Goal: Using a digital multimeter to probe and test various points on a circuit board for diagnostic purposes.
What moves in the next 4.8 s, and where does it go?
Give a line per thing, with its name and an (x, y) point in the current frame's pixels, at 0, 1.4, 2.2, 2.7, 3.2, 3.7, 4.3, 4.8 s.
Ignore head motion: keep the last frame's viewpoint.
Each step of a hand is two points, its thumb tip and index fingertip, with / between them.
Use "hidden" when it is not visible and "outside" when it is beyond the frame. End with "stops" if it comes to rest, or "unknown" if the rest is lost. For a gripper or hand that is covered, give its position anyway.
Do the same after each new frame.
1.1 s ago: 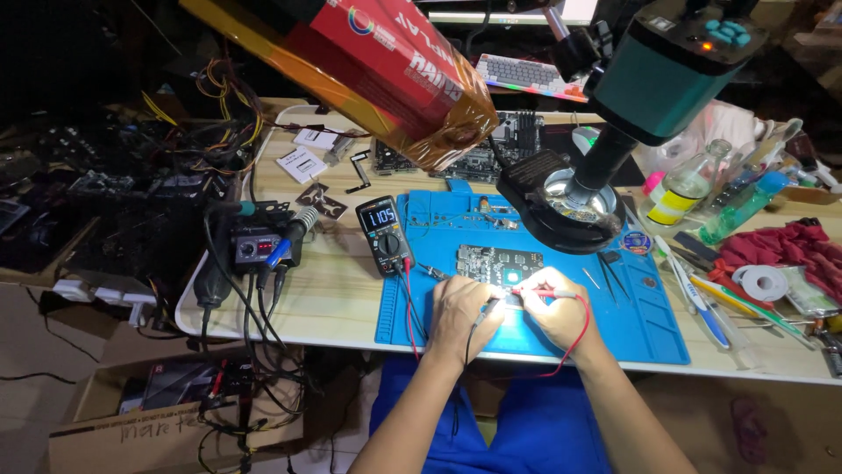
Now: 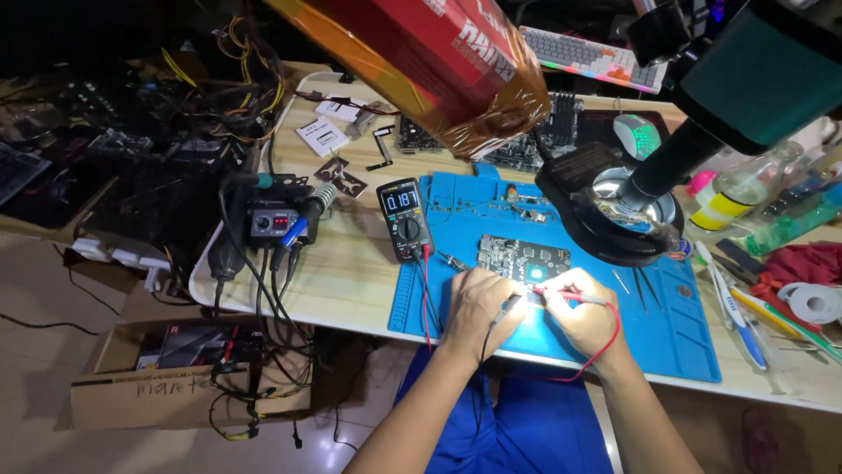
red multimeter probe: (560, 294) (563, 299) (558, 300) (549, 312) (508, 299) stops
black multimeter probe: (507, 307) (509, 307) (522, 308) (521, 312) (614, 289) (628, 290) (588, 281) (583, 283)
left hand: (524, 303)/(514, 300) (526, 303)/(518, 300) (537, 301)/(531, 299) (535, 307)/(526, 291) (519, 292)/(519, 292) (530, 300)/(527, 295) (527, 300)/(521, 299) (527, 300)/(517, 299)
right hand: (545, 294)/(546, 287) (546, 294)/(545, 287) (543, 295)/(543, 278) (537, 296)/(539, 293) (581, 273)/(570, 281) (603, 281)/(573, 282) (553, 278)/(552, 275) (546, 282)/(547, 279)

